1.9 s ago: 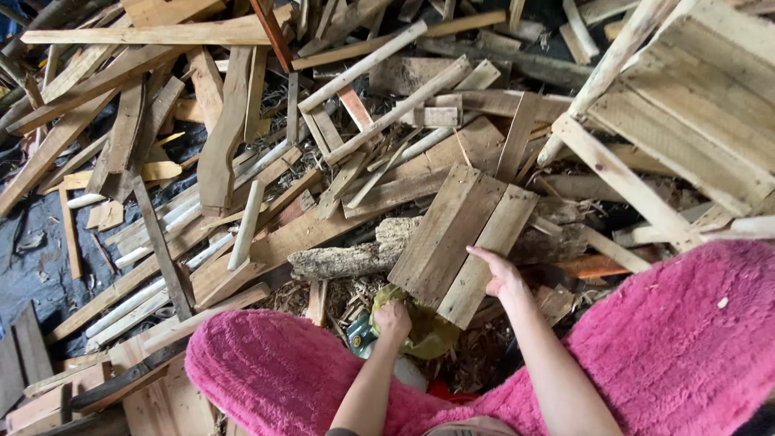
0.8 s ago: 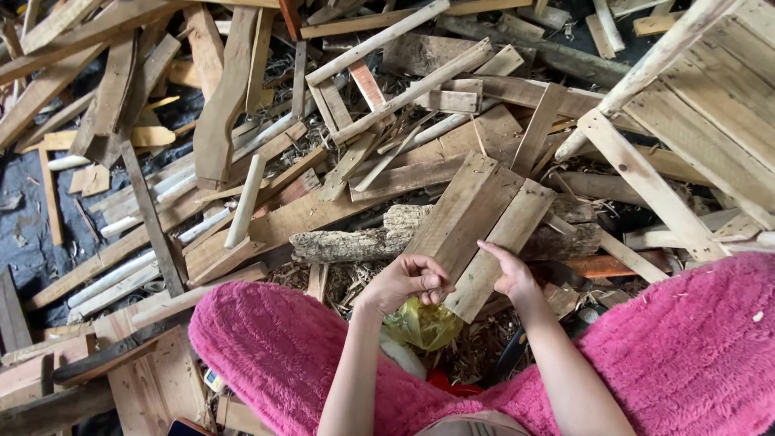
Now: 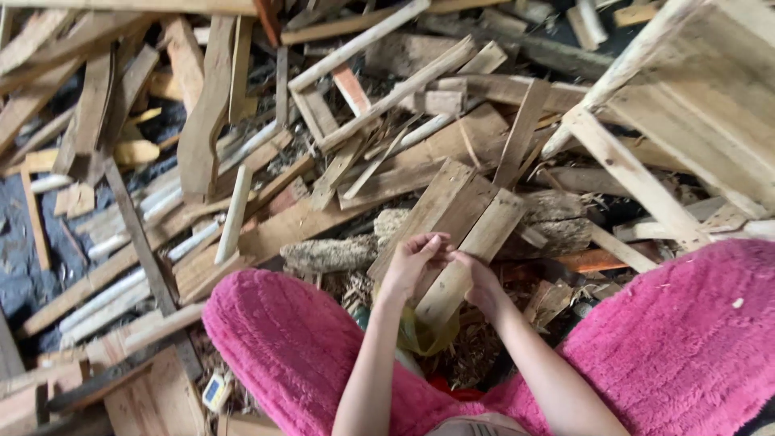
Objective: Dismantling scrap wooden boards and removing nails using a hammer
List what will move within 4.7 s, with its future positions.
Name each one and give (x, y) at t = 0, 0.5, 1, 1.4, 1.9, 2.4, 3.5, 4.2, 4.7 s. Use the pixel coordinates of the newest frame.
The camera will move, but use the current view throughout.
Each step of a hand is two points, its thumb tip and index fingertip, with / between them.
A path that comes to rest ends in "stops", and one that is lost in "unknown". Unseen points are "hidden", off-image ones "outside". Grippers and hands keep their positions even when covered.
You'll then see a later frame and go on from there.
black-handled claw hammer: hidden hidden hidden hidden (511, 343) (524, 328) (507, 246) (500, 265) (502, 259)
left hand: (436, 238)/(445, 235) (475, 209)/(471, 205) (500, 208)/(498, 199) (504, 207)/(501, 201) (508, 208)/(503, 203) (512, 209)/(508, 201) (517, 212)/(512, 202) stops
right hand: (447, 242)/(456, 253) (440, 237)/(460, 252) (442, 243)/(447, 255) (443, 241)/(449, 254) (471, 268)/(496, 262) (541, 280)/(549, 285) (516, 210)/(510, 217) (500, 226)/(500, 236) (509, 221)/(507, 228)

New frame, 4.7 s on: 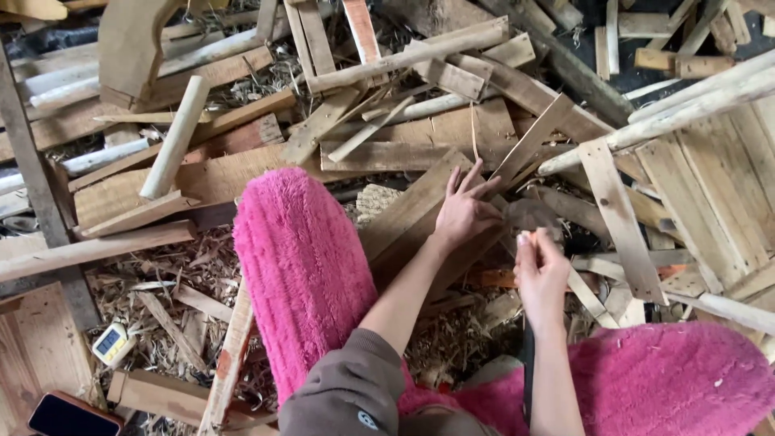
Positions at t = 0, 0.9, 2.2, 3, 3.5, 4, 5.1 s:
left hand: (501, 225)/(501, 216) (500, 222)/(499, 214) (502, 224)/(500, 215) (505, 224)/(503, 213) (499, 220)/(498, 208) (498, 220)/(494, 199) (492, 250)/(465, 190)
right hand: (523, 240)/(518, 246) (529, 235)/(523, 239) (535, 244)/(550, 225) (529, 235)/(526, 226) (524, 229)/(528, 217) (527, 233)/(540, 218) (528, 236)/(545, 219)

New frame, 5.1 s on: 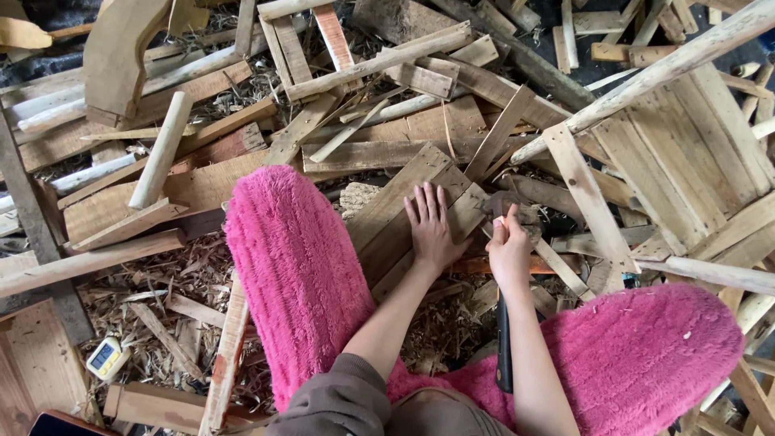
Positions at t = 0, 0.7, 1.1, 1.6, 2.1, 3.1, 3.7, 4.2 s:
black-handled claw hammer: (503, 276) (518, 268) (520, 265) (531, 253) (525, 266) (522, 260) (515, 260) (515, 262)
right hand: (498, 224)/(514, 208) (503, 217)/(510, 199) (496, 206)/(503, 193) (514, 189)/(523, 176) (512, 206)/(523, 191) (509, 202)/(521, 182) (504, 205)/(510, 185) (493, 208)/(489, 201)

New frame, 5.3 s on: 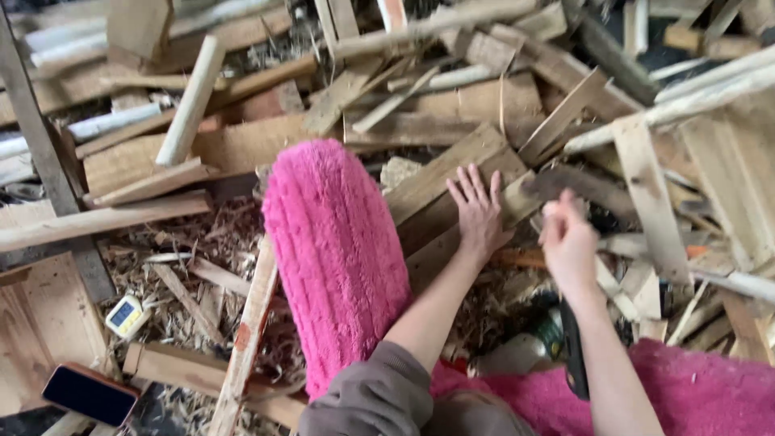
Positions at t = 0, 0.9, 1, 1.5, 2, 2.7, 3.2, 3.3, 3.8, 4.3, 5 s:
black-handled claw hammer: (564, 272) (591, 264) (599, 255) (581, 263) (584, 262) (565, 267) (579, 260) (568, 269) (565, 260) (577, 262) (566, 262)
left hand: (512, 237)/(495, 173) (481, 202)/(494, 171) (476, 203)/(496, 171) (503, 222)/(491, 176) (498, 222)/(490, 173) (503, 231)/(488, 173) (503, 234)/(489, 172) (497, 231)/(485, 176) (496, 227)/(483, 170) (508, 228)/(497, 163) (494, 217)/(488, 168)
right hand: (544, 216)/(552, 195) (587, 194)/(579, 189) (601, 192)/(613, 162) (580, 197)/(579, 182) (575, 191)/(575, 182) (554, 214)/(568, 190) (573, 205)/(590, 180) (559, 217)/(570, 185) (545, 208)/(555, 187) (568, 209)/(562, 210) (563, 208)/(550, 209)

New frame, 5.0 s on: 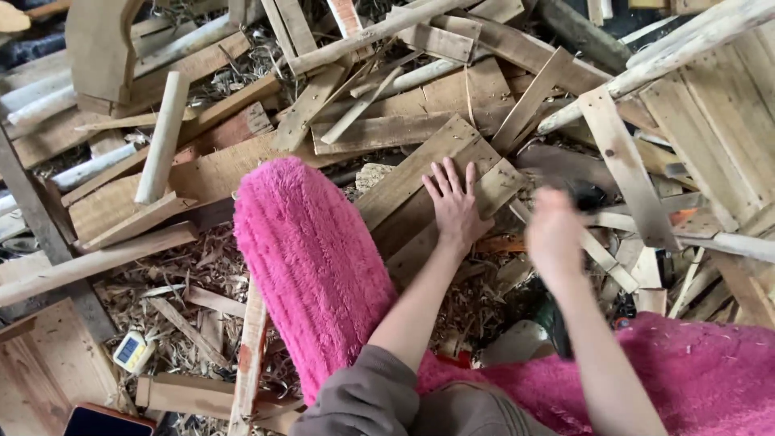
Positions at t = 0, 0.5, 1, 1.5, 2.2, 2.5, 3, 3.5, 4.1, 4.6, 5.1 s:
three-board wooden panel: (438, 197) (438, 197) (438, 197) (438, 197) (438, 197) (425, 188) (432, 197) (449, 193) (551, 189) (570, 298) (583, 327)
black-handled claw hammer: (550, 252) (541, 253) (534, 245) (529, 240) (534, 273) hidden hidden hidden hidden hidden hidden
left hand: (481, 213)/(467, 165) (496, 228)/(473, 167) (494, 226)/(472, 165) (487, 219)/(469, 160) (420, 154)/(391, 141) (391, 143)/(369, 151) (384, 145)/(368, 157) (363, 177)/(345, 179) (378, 175)/(363, 167) (429, 260)/(408, 223) (485, 328)/(479, 275)
right hand: (538, 197)/(528, 199) (524, 210)/(531, 218) (513, 204)/(516, 215) (509, 195)/(510, 206) (548, 242)/(564, 247) (500, 205)/(535, 212) (436, 197)/(436, 200) (446, 196)/(446, 208) (551, 178)/(529, 160) (568, 312)/(554, 193) (563, 287)/(572, 231)

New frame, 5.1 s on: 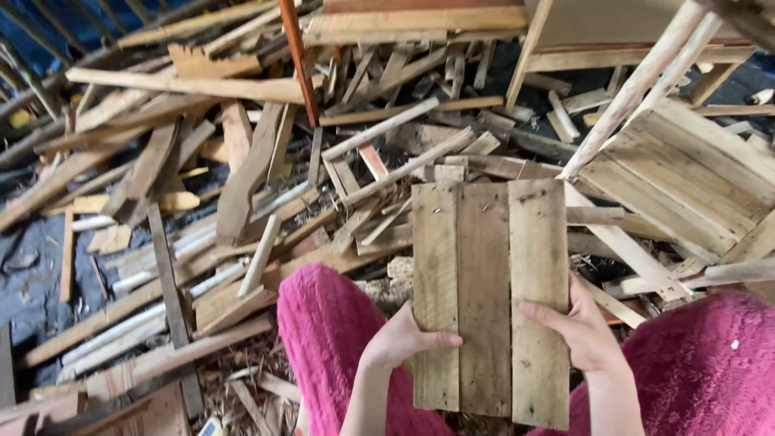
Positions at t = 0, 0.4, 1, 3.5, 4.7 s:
three-board wooden panel: (489, 303) (494, 307) (492, 306) (464, 263) (463, 295)
single wooden plank: hidden hidden hidden outside (584, 295)
left hand: (456, 344)/(458, 310) (462, 350)/(462, 312) (459, 354)/(453, 315) (446, 314)/(434, 286) (443, 341)/(432, 307)
right hand: (527, 311)/(535, 269) (532, 316)/(540, 282) (557, 304)/(548, 287) outside (568, 319)/(569, 294)

